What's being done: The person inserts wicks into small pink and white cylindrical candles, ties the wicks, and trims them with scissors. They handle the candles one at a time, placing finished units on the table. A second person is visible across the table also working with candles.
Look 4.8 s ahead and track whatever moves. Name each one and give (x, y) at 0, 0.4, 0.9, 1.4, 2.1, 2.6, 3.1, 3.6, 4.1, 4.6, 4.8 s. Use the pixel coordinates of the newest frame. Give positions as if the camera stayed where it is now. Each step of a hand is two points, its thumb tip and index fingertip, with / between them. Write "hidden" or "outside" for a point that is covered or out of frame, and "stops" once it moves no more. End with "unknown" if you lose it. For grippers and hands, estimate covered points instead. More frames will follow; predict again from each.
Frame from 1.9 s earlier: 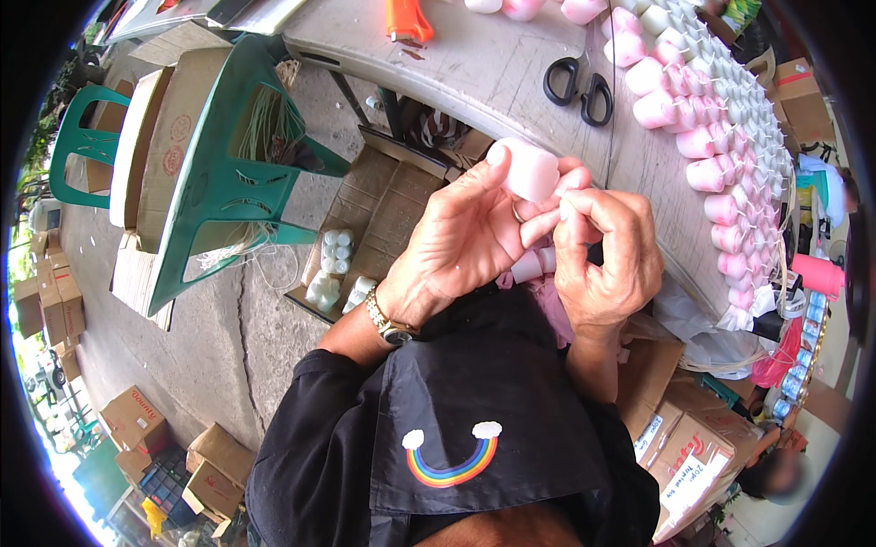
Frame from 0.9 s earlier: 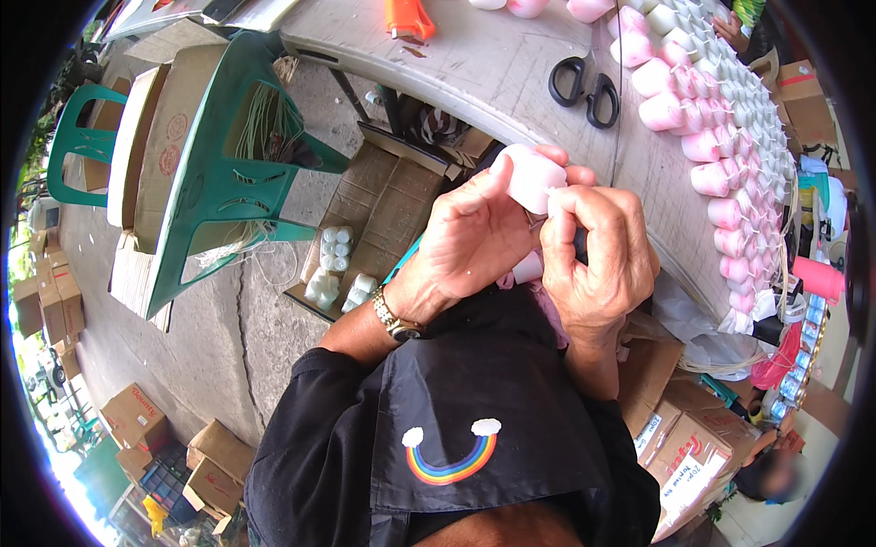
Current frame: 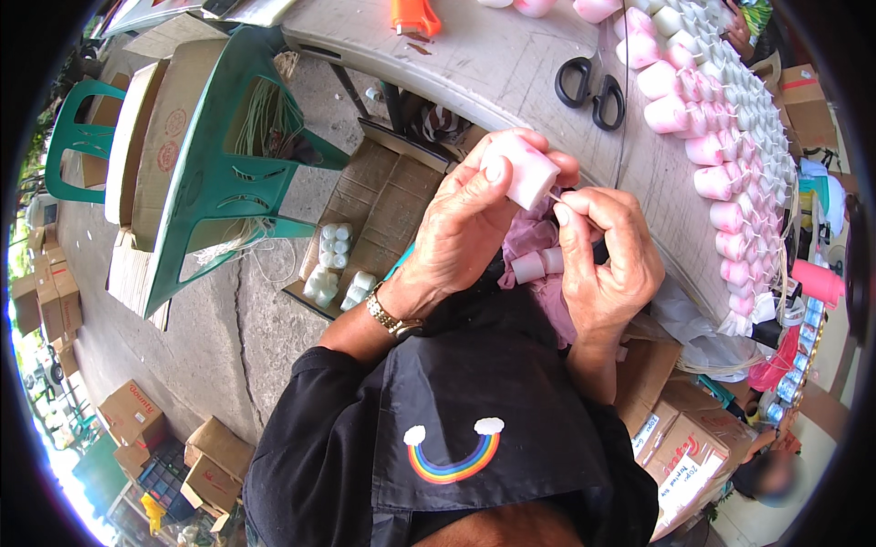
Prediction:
pink cylindrical candle: (524, 171) (533, 179) (541, 182) (554, 180) (563, 201) (553, 251) (543, 291) stops
white wick string: (556, 198) (559, 202) (568, 206) (584, 212) (600, 229) (664, 297) (587, 267) (597, 251) (606, 254) (631, 264) (634, 269)
left hand: (492, 159)/(545, 139) (509, 169)/(554, 146) (525, 174)/(559, 147) (565, 198)/(570, 148) (594, 239)/(580, 170) (555, 320)/(601, 271) (579, 277)/(580, 264) (594, 272)/(583, 239) (616, 239)/(596, 228) (610, 48)/(641, 32) (646, 43)/(668, 14)
right hand: (563, 203)/(575, 196) (562, 203)/(573, 198) (567, 207)/(575, 198) (588, 216)/(593, 208) (612, 223)/(618, 212) (737, 280)/(728, 262) (603, 260)/(610, 223) (618, 258)/(619, 235) (603, 245)/(612, 243) (625, 259)/(635, 257) (632, 266)/(643, 263)

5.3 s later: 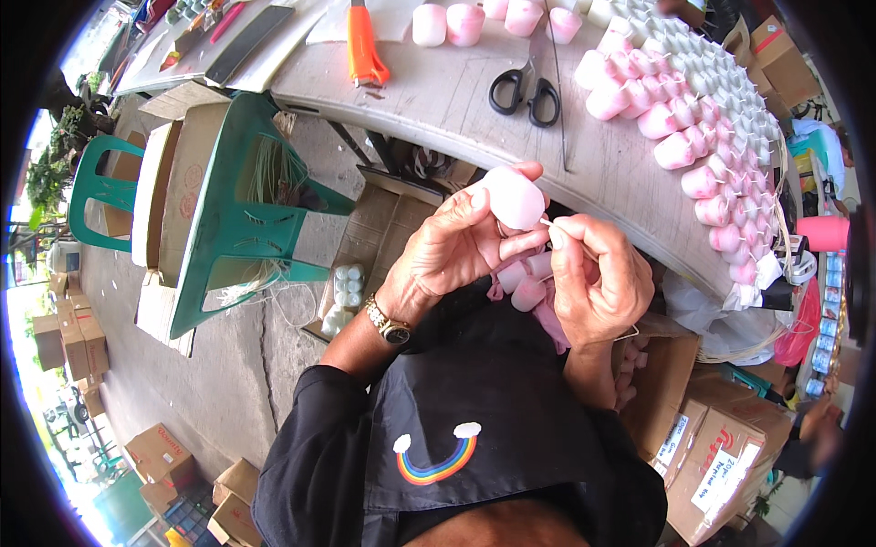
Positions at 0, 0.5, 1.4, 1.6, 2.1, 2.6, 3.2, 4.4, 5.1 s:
pink cylindrical candle: (513, 198) (511, 205) (513, 202) (507, 195) (515, 197) (516, 203) (521, 205) (486, 200) (445, 133)
white wick string: (550, 224) (532, 226) (537, 226) (547, 224) (555, 229) (555, 226) (586, 189) (555, 266) (555, 266)
long thin metal rod: (558, 77) (558, 77) (558, 77) (558, 77) (558, 77) (558, 77) (558, 77) (553, 73) (548, 173)
left hand: (479, 190)/(533, 166) (480, 198)/(528, 170) (499, 208)/(519, 167) (493, 199)/(511, 159) (506, 208)/(517, 159) (510, 228)/(517, 156) (520, 240)/(520, 163) (464, 171)/(503, 167) (401, 108)/(450, 98)
right hand: (554, 226)/(567, 221) (538, 226)/(545, 220) (532, 225)/(543, 224) (528, 222)/(545, 214) (542, 220)/(550, 216) (556, 226)/(564, 223) (597, 210)/(606, 188) (587, 143)/(582, 129) (588, 295)/(591, 269)

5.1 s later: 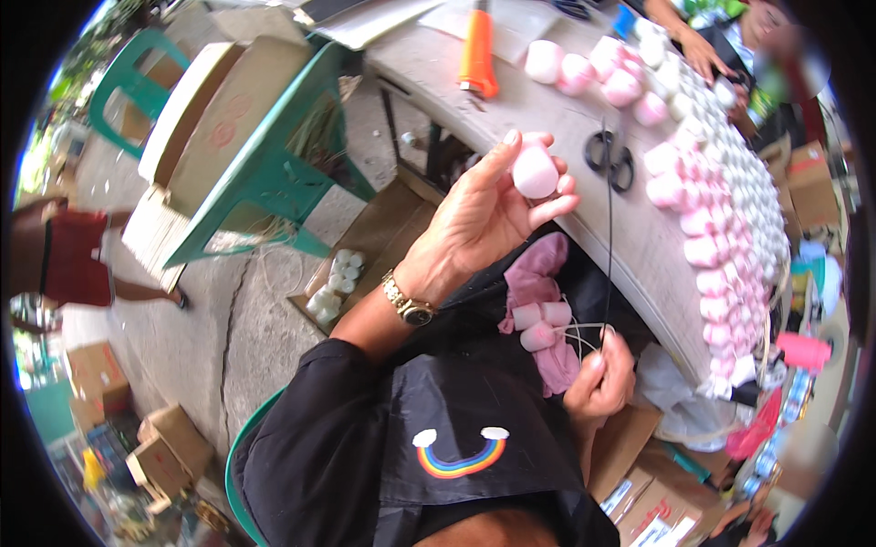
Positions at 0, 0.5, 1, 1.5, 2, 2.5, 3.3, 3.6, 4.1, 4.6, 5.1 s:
pink cylindrical candle: (534, 170) (484, 152) (481, 153) (391, 107) (463, 165) (498, 206) (534, 271) (520, 252) (524, 254) (531, 272) (516, 256)
white wick string: (582, 328) (582, 328) (582, 328) (582, 328) (582, 328) (582, 328) (588, 287) (599, 286) (575, 271) (562, 274) (563, 264)
long thin metal rod: (609, 239) (518, 251) (521, 252) (564, 260) (652, 150) (648, 171) stops
left hand: (507, 131)/(549, 140) (458, 123)/(498, 128) (470, 129)/(488, 118) (360, 90)/(385, 76) (452, 140)/(467, 134) (500, 180)/(515, 178) (576, 296)/(574, 279) (566, 267)/(558, 257) (566, 270)/(565, 260) (551, 248)/(543, 261) (555, 260)/(566, 254)
right hand: (600, 351)/(607, 330) (562, 357)/(564, 332) (561, 356)/(563, 328) (567, 342)/(570, 312) (631, 220)/(644, 196) (651, 245)/(657, 225) (607, 279)/(597, 259) (633, 279)/(618, 257) (588, 273)/(592, 268) (568, 276)/(574, 267) (580, 260)/(583, 254)

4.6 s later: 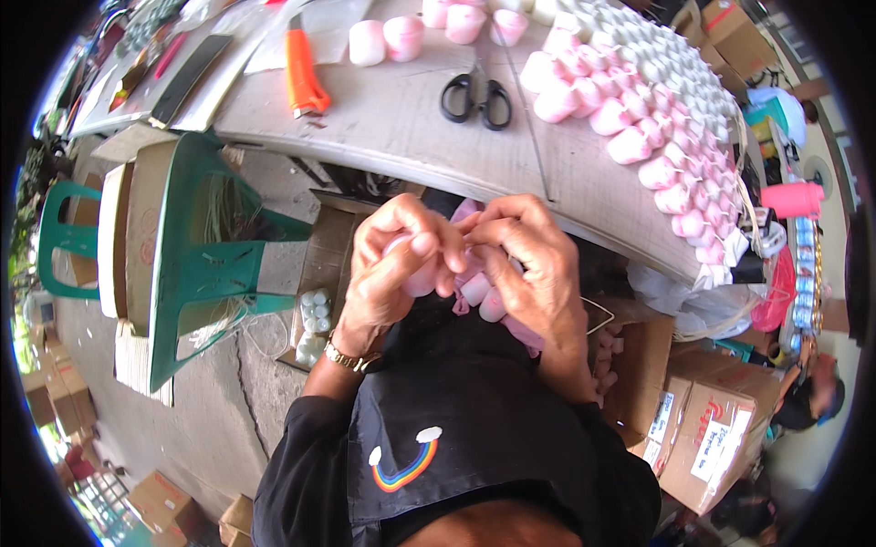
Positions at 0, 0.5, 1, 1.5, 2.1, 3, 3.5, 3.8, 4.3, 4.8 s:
pink cylindrical candle: (415, 268) (409, 252) (397, 241) (399, 246) (393, 251) (390, 244) hidden hidden hidden (423, 242)
white wick string: (467, 246) (460, 237) (449, 214) (441, 207) (404, 189) (427, 208) (415, 203) (459, 240) (444, 240) (489, 229)
black-handled scissors: (478, 83) (478, 83) (478, 83) (487, 137) (486, 165) (462, 241) (478, 202) (494, 126) (461, 114) (459, 114)
left hand: (422, 236)/(427, 249) (448, 239)/(459, 226) (438, 222)/(439, 220) (428, 218)/(420, 212) (393, 193)/(408, 198) (417, 203)/(422, 203) (413, 200)/(417, 202) (438, 221)/(435, 217) (437, 205)/(434, 202) (481, 248)/(479, 228)
right hand: (478, 244)/(477, 234) (476, 225)/(475, 219) (470, 132)/(479, 125) (490, 189)/(502, 151) (507, 224)/(511, 167) (449, 304)/(470, 240) (491, 242)/(494, 186) (517, 152)/(524, 120) (492, 150)/(481, 119) (461, 226)/(460, 209)

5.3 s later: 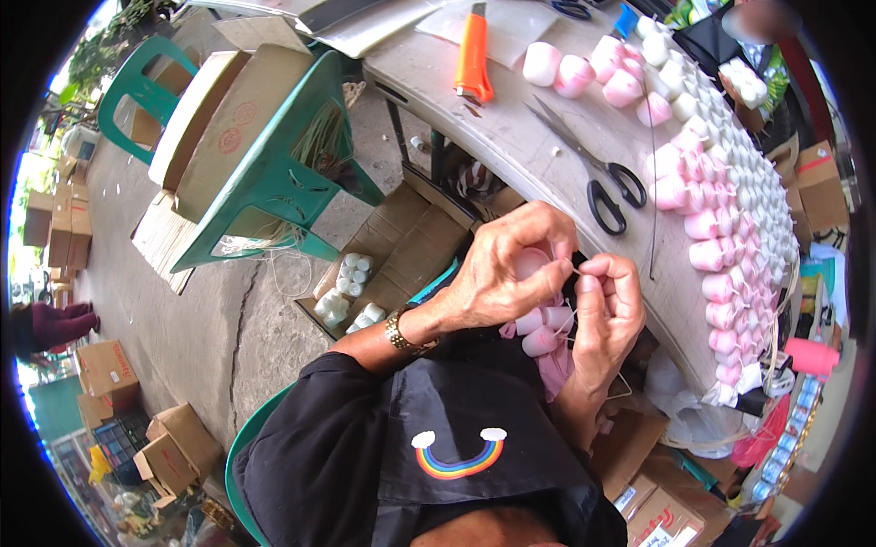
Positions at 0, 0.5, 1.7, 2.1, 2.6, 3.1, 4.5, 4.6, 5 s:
pink cylindrical candle: (531, 263) (532, 270) (548, 239) (552, 236) (544, 235) (529, 259) (540, 241) (542, 242) (549, 245)
white wick string: (576, 272) (579, 269) (564, 271) (568, 269) (568, 261) (572, 262) (568, 276) (560, 271) (559, 265)
left hand: (568, 268)/(562, 261) (544, 216)/(557, 240) (527, 205)/(554, 198) (531, 210)/(554, 196) (532, 210)/(554, 199) (567, 268)/(568, 258) (522, 208)/(552, 208) (523, 207)/(552, 206) (527, 216)/(554, 210)
right hand: (585, 274)/(588, 269) (580, 279)/(588, 274) (561, 265)/(569, 261) (561, 261)/(572, 260) (560, 262)/(573, 256) (574, 262)/(585, 263) (566, 273)/(577, 270) (561, 270)/(574, 266) (561, 264)/(569, 263)

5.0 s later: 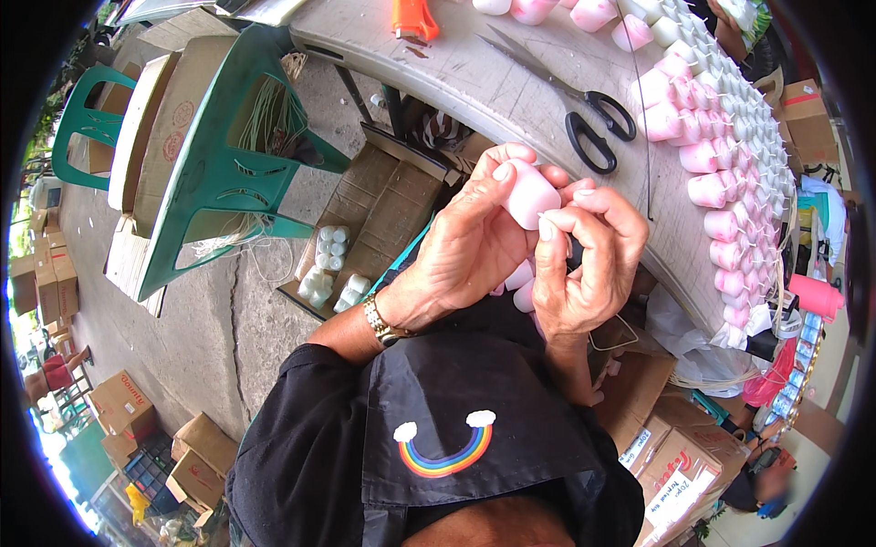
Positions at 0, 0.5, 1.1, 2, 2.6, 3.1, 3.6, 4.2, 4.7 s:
pink cylindrical candle: (528, 194) (514, 180) (511, 185) (525, 205) (527, 199) (534, 206) (522, 194) (534, 203) (526, 194)
white wick string: (543, 216) (535, 213) (536, 225) (551, 235) (547, 231) (554, 238) (543, 228) (554, 235) (547, 221)
left hand: (497, 163)/(530, 152) (496, 161)/(511, 140) (519, 189)/(511, 138) (554, 227)/(537, 147) (544, 203)/(533, 143) (549, 217)/(545, 159) (539, 209)/(527, 146) (550, 214)/(543, 156) (515, 170)/(539, 153)
right hand: (545, 214)/(555, 212) (539, 218)/(539, 201) (528, 227)/(537, 223) (541, 234)/(550, 232) (542, 233)/(557, 228) (546, 229)/(554, 228) (539, 230)/(553, 225) (545, 231)/(557, 226) (542, 225)/(559, 220)

